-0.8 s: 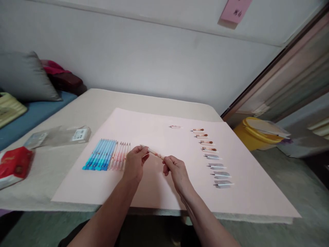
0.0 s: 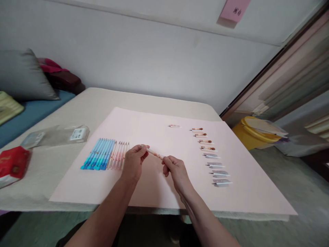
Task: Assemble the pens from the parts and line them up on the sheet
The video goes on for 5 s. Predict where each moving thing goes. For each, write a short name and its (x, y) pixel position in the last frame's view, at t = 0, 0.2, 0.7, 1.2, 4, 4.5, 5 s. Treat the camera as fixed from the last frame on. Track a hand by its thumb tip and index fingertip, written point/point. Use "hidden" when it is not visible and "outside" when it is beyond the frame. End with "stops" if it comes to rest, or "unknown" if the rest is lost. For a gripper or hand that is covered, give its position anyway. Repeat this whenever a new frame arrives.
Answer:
beige pen: (155, 154) (156, 155) (155, 153) (152, 153) (132, 153) stops
left hand: (147, 146)/(148, 148) (147, 147)/(148, 148) (143, 143)/(143, 146) (144, 144)/(144, 147) (165, 163)/(169, 165) (166, 156)/(167, 161) (167, 155)/(167, 160)
right hand: (165, 156)/(164, 165) (165, 156)/(163, 166) (170, 157)/(162, 152) (166, 158)/(161, 155) (154, 151)/(153, 149) (175, 134)/(174, 131) (173, 130)/(172, 131)

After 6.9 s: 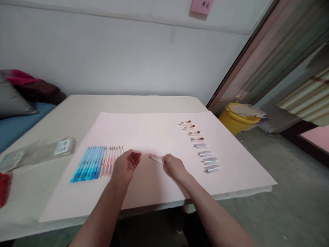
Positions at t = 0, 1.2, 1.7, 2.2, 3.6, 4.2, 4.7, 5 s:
pink pen: (156, 158) (151, 156) (147, 156) (140, 152) (144, 153) stops
left hand: (134, 151)/(135, 150) (145, 151)/(145, 152) (145, 153)/(144, 153) (135, 149)/(134, 150) (141, 149)/(142, 150) (141, 148)/(141, 149) (138, 147)/(137, 146) (138, 148)/(136, 144)
right hand: (166, 162)/(164, 164) (159, 162)/(159, 165) (158, 158)/(158, 161) (156, 157)/(155, 157) (154, 160)/(153, 158) (154, 158)/(152, 159) stops

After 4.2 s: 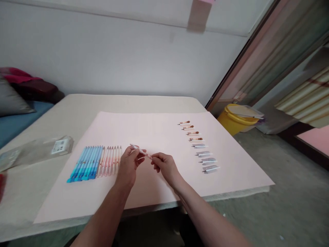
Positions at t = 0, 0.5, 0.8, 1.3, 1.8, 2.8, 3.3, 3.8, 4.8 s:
left hand: (140, 148)/(140, 149) (136, 147)/(136, 146) (136, 148)/(135, 144) (135, 147)/(131, 144) stops
right hand: (153, 158)/(150, 159) (151, 159)/(149, 161) (151, 159)/(149, 161) (151, 159)/(148, 161) (151, 159)/(148, 161) (151, 160)/(149, 162) (150, 162)/(150, 161) (151, 162)/(150, 161) (146, 164)/(145, 170)

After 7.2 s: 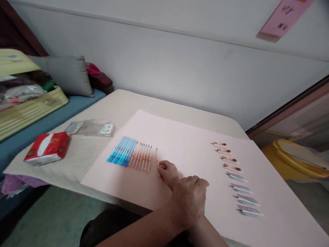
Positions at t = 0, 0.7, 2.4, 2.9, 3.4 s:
left hand: (202, 189)/(209, 190) (202, 194)/(203, 193) (193, 185)/(197, 189) (124, 246)/(132, 233) outside

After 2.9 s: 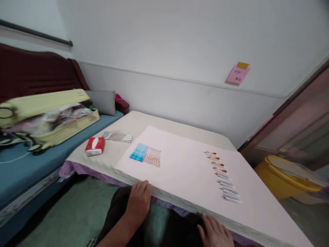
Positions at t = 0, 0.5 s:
left hand: (150, 191)/(153, 187) (137, 221)/(136, 205)
right hand: (203, 223)/(200, 217) (208, 237)/(202, 231)

